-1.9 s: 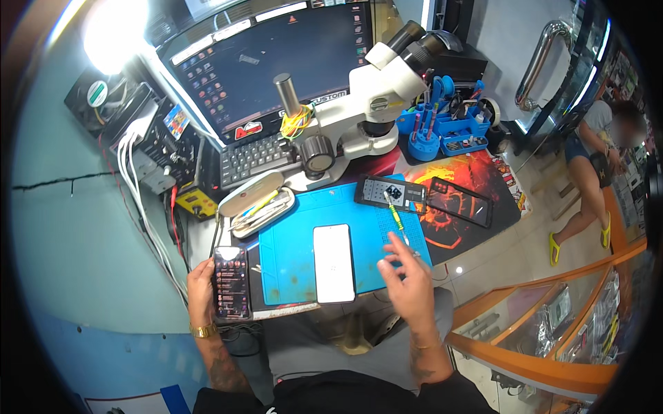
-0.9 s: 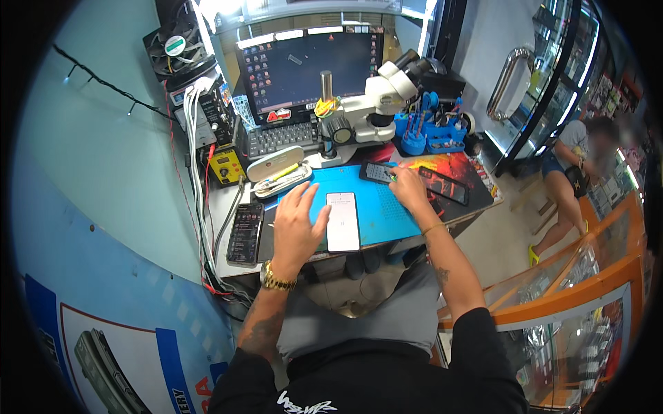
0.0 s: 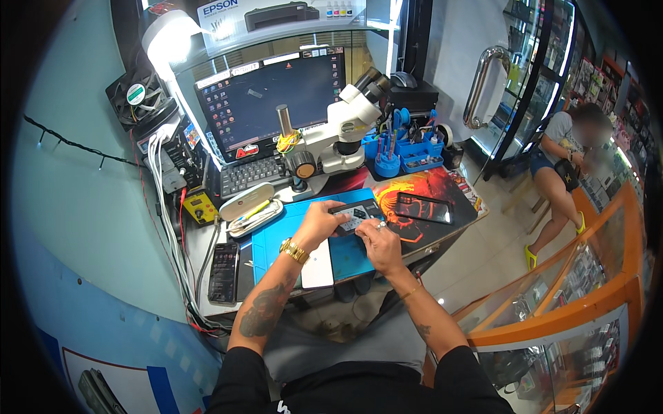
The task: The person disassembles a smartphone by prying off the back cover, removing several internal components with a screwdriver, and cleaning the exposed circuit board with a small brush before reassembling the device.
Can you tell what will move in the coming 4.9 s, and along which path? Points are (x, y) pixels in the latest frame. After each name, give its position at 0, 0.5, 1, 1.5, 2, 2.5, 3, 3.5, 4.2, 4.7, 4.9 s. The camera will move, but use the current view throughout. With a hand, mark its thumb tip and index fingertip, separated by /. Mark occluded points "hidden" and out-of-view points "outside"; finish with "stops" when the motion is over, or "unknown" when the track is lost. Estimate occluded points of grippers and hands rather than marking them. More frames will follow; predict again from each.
black phone back cover with dotted gray panel: (354, 216) (346, 217) (353, 216) (343, 208) (328, 229) (305, 241) (305, 245) (298, 249) (295, 248) (309, 250) (324, 243)
thin green pry tool with metal tips: (365, 225) (381, 226) (362, 209) (429, 200) (366, 235) (376, 238) (361, 261) (388, 255) (436, 230) (438, 226) (439, 224)
left hand: (351, 215)/(346, 208) (347, 230)/(345, 224) (352, 228)/(347, 219) (339, 225)/(341, 216) (341, 243)/(345, 245) (320, 252)/(330, 256) (324, 258)/(332, 267) (321, 258)/(331, 266) (317, 257)/(329, 262) (324, 262)/(335, 258) (340, 267)/(345, 256)
right hand: (358, 233)/(361, 230) (368, 222)/(370, 223) (350, 219)/(354, 207) (418, 205)/(423, 203) (350, 234)/(353, 233) (356, 236)/(357, 233) (350, 262)/(353, 256) (369, 249)/(366, 243) (425, 215)/(428, 214) (442, 236)/(443, 236) (446, 244)/(446, 245)

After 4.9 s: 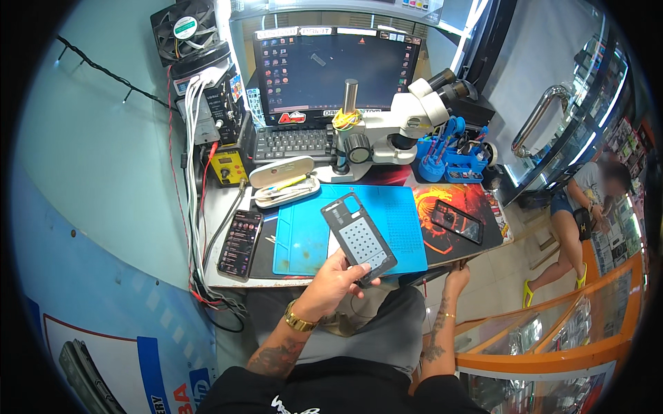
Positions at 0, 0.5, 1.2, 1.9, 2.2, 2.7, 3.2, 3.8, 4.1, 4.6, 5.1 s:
backless smartphone with white screen: (334, 244) (334, 244) (334, 244) (334, 244) (334, 244) (334, 244) (326, 246) (335, 240) (309, 234) (316, 235) (333, 247)
black phone back cover with dotted gray panel: (358, 236) (393, 260) (429, 247) (437, 211) (440, 197) stops
thin green pry tool with metal tips: (474, 241) (479, 238) (471, 223) (437, 218) (422, 216) (406, 206) (406, 207) (403, 206) (402, 206) (406, 209) (410, 213)
yellow-green precision screwdriver: (287, 182) (287, 182) (287, 182) (287, 182) (287, 182) (287, 182) (287, 182) (287, 182) (287, 182) (287, 182) (327, 194)
left hand: (368, 264)/(373, 253) (376, 287)/(381, 284) (354, 289)/(359, 287) (346, 274)/(326, 249) (365, 279)/(332, 241) (359, 285)/(329, 246) (364, 280)/(331, 247) (338, 273)/(304, 230) (285, 252)/(281, 246) (292, 244)/(288, 238) (323, 231)/(324, 225)
right hand: (459, 258)/(458, 258) (456, 225)/(461, 213) (457, 213)/(449, 216) (474, 194)/(477, 188) (417, 215)/(420, 203) (407, 218)/(408, 202) (407, 218)/(409, 204) (403, 219)/(405, 204) (401, 218)/(403, 204) (404, 212)/(403, 198) (277, 191)/(268, 191)

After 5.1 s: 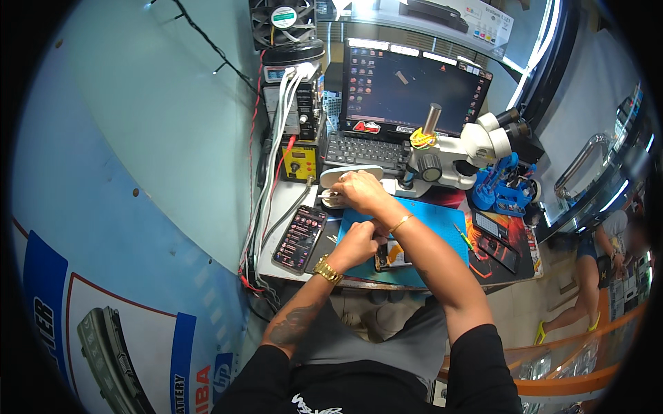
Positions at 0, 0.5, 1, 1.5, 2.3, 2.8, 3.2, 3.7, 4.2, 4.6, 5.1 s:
backless smartphone with white screen: (392, 255) (402, 256) (402, 256) (402, 256) (405, 254) (397, 245) (400, 245) stops
yellow-green precision screwdriver: (393, 206) (427, 224) (457, 239) (455, 242) (447, 270) (442, 270) (430, 276) (434, 270) (462, 245) (424, 225) (415, 223)
left hand: (384, 239)/(385, 233) (376, 247)/(376, 237) (366, 236)/(366, 230) (368, 247)/(373, 226) (389, 272)/(390, 241) (375, 256)/(381, 227) (406, 262)/(418, 255) (378, 202)/(381, 200) (314, 108)/(310, 112) (365, 173)/(371, 167) (403, 248)/(401, 227)
right hand: (346, 193)/(336, 191) (363, 188)/(359, 181) (468, 228)/(468, 220) (461, 237)/(459, 226) (452, 256)/(439, 252) (443, 267)/(435, 256) (431, 271)/(421, 261) (435, 264)/(430, 260) (460, 246)/(465, 242) (428, 221)/(433, 218) (415, 217)/(422, 213)

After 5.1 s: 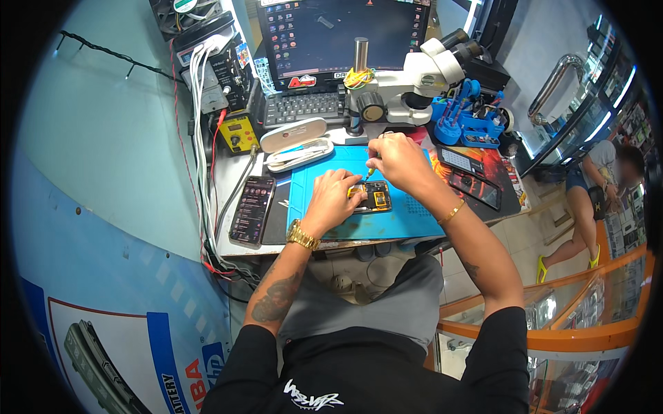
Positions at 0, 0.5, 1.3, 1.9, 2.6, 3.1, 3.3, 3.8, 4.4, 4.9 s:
left hand: (365, 200)/(359, 178) (358, 220)/(350, 185) (369, 174)/(372, 173) (366, 172)/(365, 168) (366, 192)/(362, 183) (364, 190)/(366, 186) (360, 190)/(364, 186) (366, 191)/(364, 187) stops
right hand: (369, 165)/(376, 159) (370, 166)/(377, 160) (362, 160)/(356, 146) (353, 158)/(349, 144) (364, 165)/(363, 151) (366, 161)/(361, 148) (368, 164)/(359, 152) (365, 163)/(360, 149) (371, 167)/(363, 148) (376, 165)/(367, 152)

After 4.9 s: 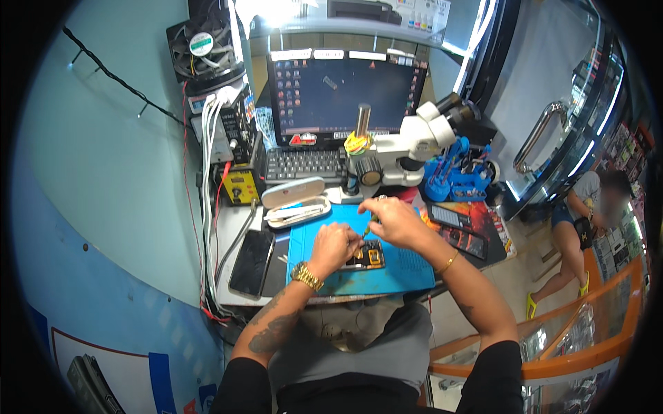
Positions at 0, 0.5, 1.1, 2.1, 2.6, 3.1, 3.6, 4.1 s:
yellow-green precision screwdriver: (367, 230) (383, 222) (380, 224) (375, 230) (372, 234) (380, 227) (375, 231) (382, 226)
left hand: (362, 242)/(355, 242) (365, 234)/(365, 234) (362, 234)/(369, 226) (370, 235)/(368, 224) (373, 246)/(365, 238) (369, 249)/(367, 245) stops

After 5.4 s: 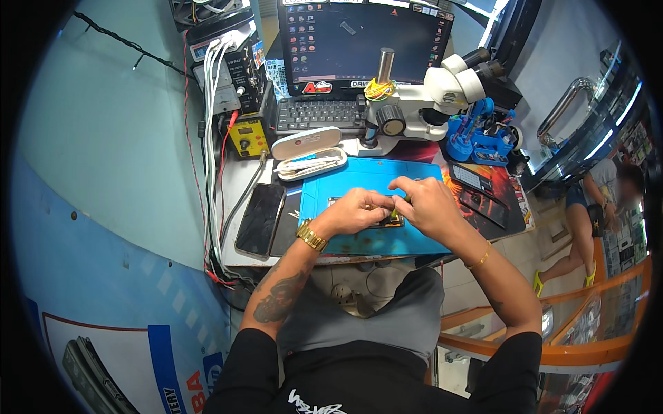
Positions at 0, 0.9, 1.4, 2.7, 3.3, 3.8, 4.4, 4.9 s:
backless smartphone with white screen: (379, 219) (380, 216) (352, 212) (371, 212) (371, 211) (374, 212) (366, 212) (365, 213)
yellow-green precision screwdriver: (396, 213) hidden hidden (393, 206) (393, 207) (402, 199) (423, 201) (423, 203)
left hand: (387, 213)/(396, 208) (394, 215)/(393, 209) (395, 219)/(389, 213) (383, 229)/(383, 222) (382, 229)/(382, 223) (381, 229)/(382, 224) (392, 229)/(395, 204) (388, 229)/(392, 196)
right hand: (396, 199)/(397, 191) (389, 207)/(384, 188) (384, 211)/(373, 187) (387, 209)/(384, 189) (391, 205)/(383, 184) (400, 203)/(392, 185) (420, 200)/(417, 182) (423, 203)/(419, 186)

